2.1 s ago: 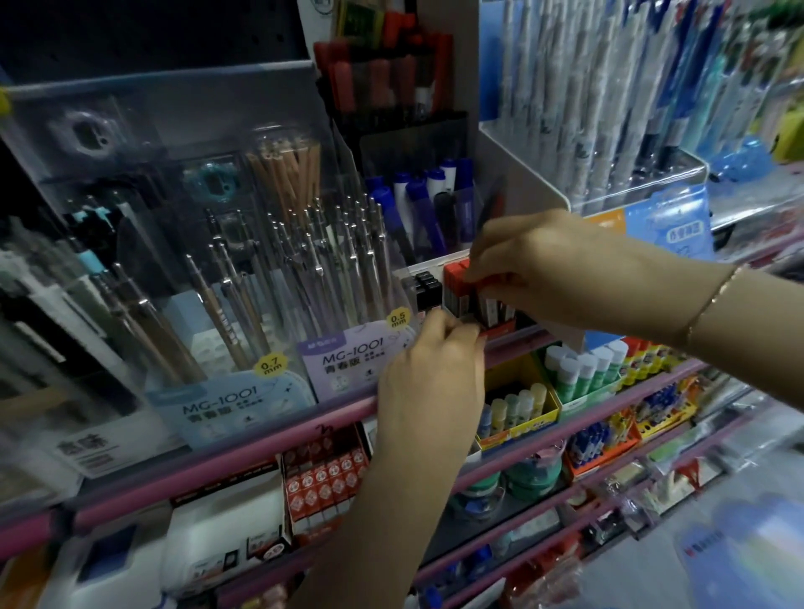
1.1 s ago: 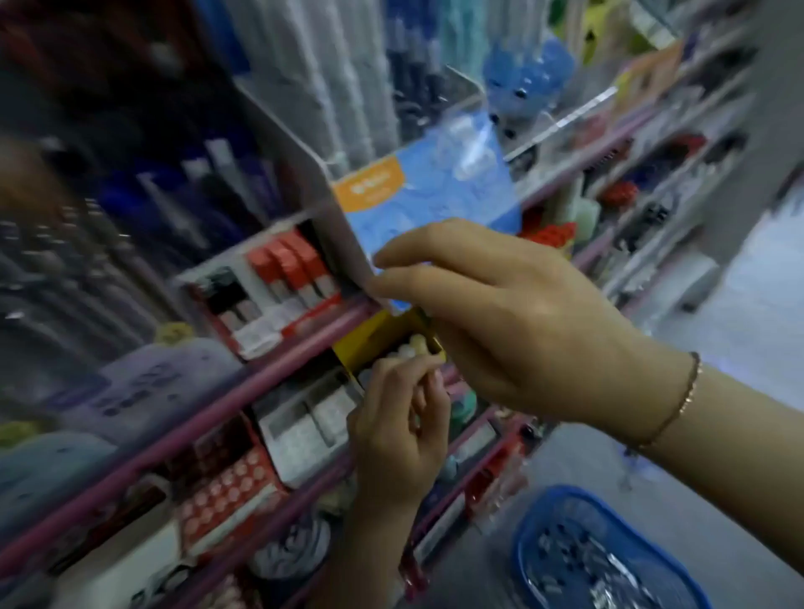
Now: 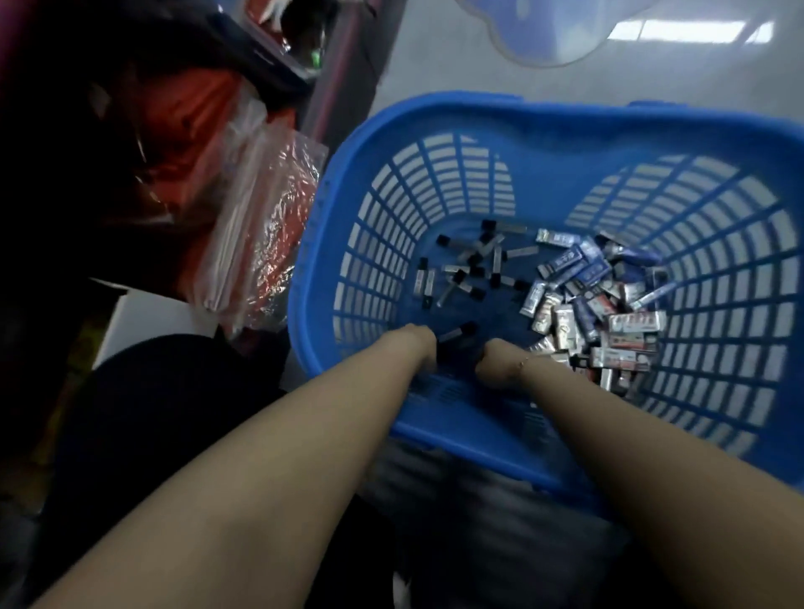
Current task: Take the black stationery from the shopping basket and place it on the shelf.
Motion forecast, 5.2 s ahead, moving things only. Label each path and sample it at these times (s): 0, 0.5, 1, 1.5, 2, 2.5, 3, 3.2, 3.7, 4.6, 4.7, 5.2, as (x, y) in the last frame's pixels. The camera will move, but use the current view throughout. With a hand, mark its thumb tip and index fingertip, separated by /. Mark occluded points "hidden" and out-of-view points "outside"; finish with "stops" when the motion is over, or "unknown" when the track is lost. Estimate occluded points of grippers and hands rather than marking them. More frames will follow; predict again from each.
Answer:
bunch of red-capped pencil lead cases: hidden (426, 356) (446, 325) (470, 286) (449, 251) (518, 238) (460, 271) (458, 274) (451, 283) (465, 279) (469, 278) (480, 109)
bunch of black-capped pencil lead cases: (462, 276) (462, 276) (462, 276) (462, 276) (462, 276) (462, 276) (449, 280) (446, 285) (441, 290) (431, 299) (434, 296) (341, 180)
left hand: (428, 363)/(421, 353) (407, 302)/(411, 297) (423, 332)/(415, 320) (469, 284)/(475, 284) (444, 242)/(452, 256) (420, 301)/(416, 250) (427, 303)/(417, 266) (426, 300)/(411, 263) (431, 311)/(410, 279) (425, 287)/(435, 290) (430, 291)/(440, 293) (368, 131)/(408, 146)
right hand: (478, 370)/(477, 375) (474, 335)/(466, 332) (454, 355)/(449, 340) (480, 271)/(469, 259) (448, 281)/(438, 275) (511, 261)/(508, 270) (463, 285)/(468, 238) (467, 286)/(464, 247) (468, 290)/(470, 246) (461, 300)/(474, 286) (460, 301)/(476, 294) (366, 145)/(386, 187)

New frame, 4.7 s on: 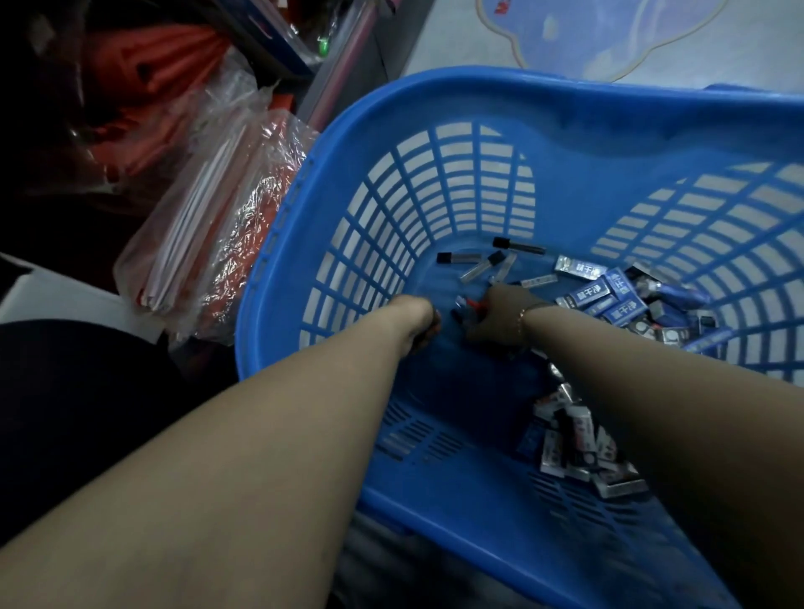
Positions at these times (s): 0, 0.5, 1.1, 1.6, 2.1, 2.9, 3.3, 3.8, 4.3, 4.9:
bunch of red-capped pencil lead cases: (475, 306) outside hidden hidden hidden hidden hidden hidden hidden hidden
left hand: (429, 317)/(440, 320) (364, 45)/(421, 64) unknown
right hand: (462, 331)/(481, 326) outside/(371, 37) unknown

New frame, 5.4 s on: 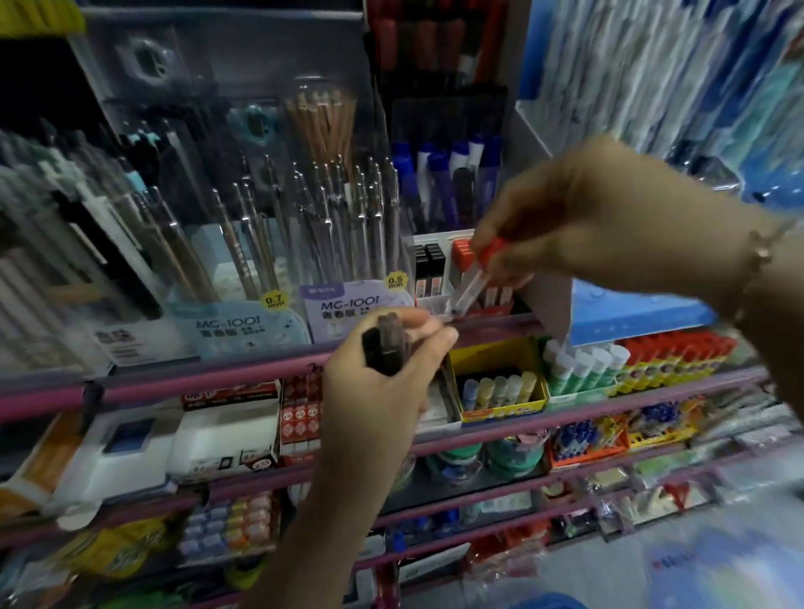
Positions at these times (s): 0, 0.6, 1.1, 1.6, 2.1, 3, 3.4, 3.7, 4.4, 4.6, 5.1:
bunch of black-capped pencil lead cases: (386, 347) (451, 342) (450, 334) (448, 330) (450, 333) (444, 339) (425, 327) (421, 345) (392, 458) (367, 469) (318, 420)
pair of black-capped pencil lead cases: hidden hidden hidden hidden hidden hidden hidden hidden (442, 420) (433, 425) (402, 403)
left hand: (448, 337)/(437, 340) (475, 343)/(466, 285) (472, 333)/(457, 277) (473, 328)/(459, 279) (475, 330)/(458, 280) (471, 333)/(463, 285) (485, 322)/(476, 342) (479, 353)/(451, 330) (447, 439)/(457, 424) (416, 440)/(429, 429) (379, 403)/(378, 378)
right hand: (485, 270)/(473, 260) (467, 253)/(448, 249) (463, 265)/(444, 258) (461, 269)/(450, 262) (464, 268)/(446, 267) (535, 289)/(521, 285) (477, 330)/(465, 324) (437, 343)/(427, 339) (457, 411)/(438, 404) (458, 414)/(443, 398) (431, 428)/(421, 402)

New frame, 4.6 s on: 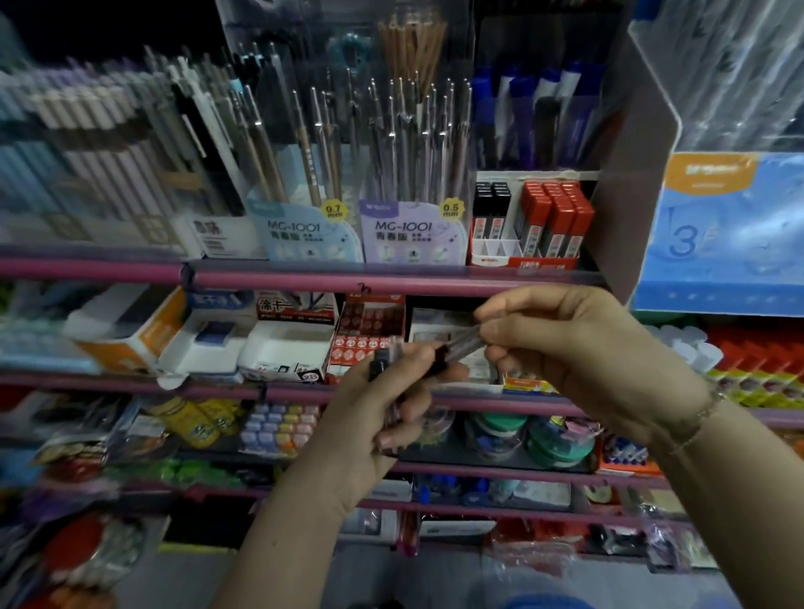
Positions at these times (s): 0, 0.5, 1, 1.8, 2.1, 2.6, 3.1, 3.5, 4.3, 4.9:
bunch of black-capped pencil lead cases: (387, 374) (351, 320) (339, 292) (365, 267) (362, 269) (370, 286) (369, 280) (380, 286) (406, 321) (433, 327)
pair of black-capped pencil lead cases: (457, 349) (427, 318) (402, 310) (453, 279) (450, 283) (443, 304) (428, 286) (425, 299) (477, 257) (518, 159)
left hand: (437, 359)/(455, 356) (409, 317)/(413, 296) (397, 296)/(408, 277) (427, 268)/(425, 267) (422, 289)/(432, 275) (418, 306)/(428, 288) (431, 292)/(431, 266) (436, 306)/(444, 310) (455, 306)/(469, 304) (468, 297)/(480, 305)
right hand: (483, 341)/(473, 325) (453, 348)/(451, 328) (425, 320)/(390, 330) (450, 315)/(429, 315) (458, 318)/(426, 327) (451, 321)/(425, 305) (434, 314)/(407, 319) (416, 337)/(410, 337) (452, 302)/(480, 302) (540, 166)/(530, 153)

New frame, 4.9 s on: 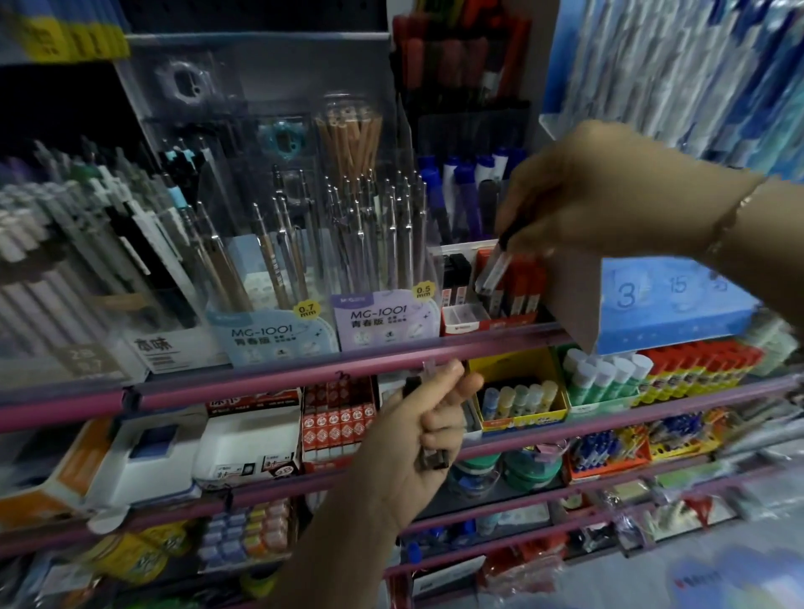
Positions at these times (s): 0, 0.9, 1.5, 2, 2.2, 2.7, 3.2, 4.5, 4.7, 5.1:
bunch of black-capped pencil lead cases: (427, 408) (421, 366) (479, 342) (474, 349) (450, 353) (451, 377) (386, 381) (399, 426) (426, 411) (423, 404)
pair of black-capped pencil lead cases: (500, 260) (476, 266) (477, 272) (462, 281) (476, 275) stops
pair of black-capped pencil lead cases: hidden hidden hidden hidden hidden (491, 347) (458, 381) (489, 359) (487, 351) (495, 340)
left hand: (457, 373)/(465, 375) (464, 365)/(475, 349) (489, 343)/(480, 293) (496, 350)/(488, 296) (492, 353)/(487, 338) (504, 371)/(515, 372) (433, 355)/(448, 352) (420, 398)/(437, 381) (456, 382)/(474, 384) (474, 385)/(484, 370)
right hand: (503, 249)/(496, 241) (473, 258)/(469, 237) (473, 258)/(465, 249) (468, 252)/(449, 239) (478, 246)/(465, 228) (497, 339)/(489, 325) (470, 402)/(470, 382) (463, 398)/(483, 392) (463, 387)/(478, 365) (471, 370)/(468, 322)

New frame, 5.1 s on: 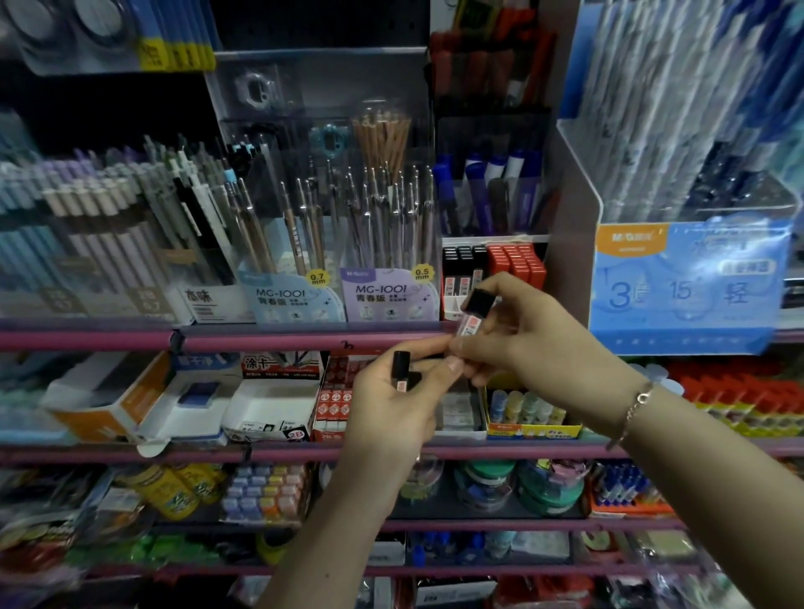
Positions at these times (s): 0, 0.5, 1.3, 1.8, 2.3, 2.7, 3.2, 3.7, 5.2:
bunch of black-capped pencil lead cases: (403, 372) (435, 325) (454, 323) (458, 326) (450, 324) (399, 340) (397, 354) (408, 348) (389, 355)
pair of black-capped pencil lead cases: (472, 318) (474, 261) (479, 265) (479, 270) (481, 275) stops
black-capped pencil lead case: hidden hidden hidden hidden hidden (425, 384) (441, 341) (455, 320) (430, 373)
left hand: (454, 362)/(463, 348) (461, 318)/(460, 290) (465, 320)/(462, 281) (465, 324)/(470, 279) (462, 314)/(477, 297) (415, 296)/(440, 287) (406, 292)/(431, 256) (448, 329)/(458, 343) (431, 350)/(439, 378)
right hand: (451, 346)/(457, 304) (482, 239)/(475, 231) (477, 239)/(456, 231) (481, 251)/(472, 238) (493, 279)/(486, 240) (431, 383)/(434, 383) (458, 374)/(435, 382) (472, 351)/(458, 357) (458, 376)/(446, 352)

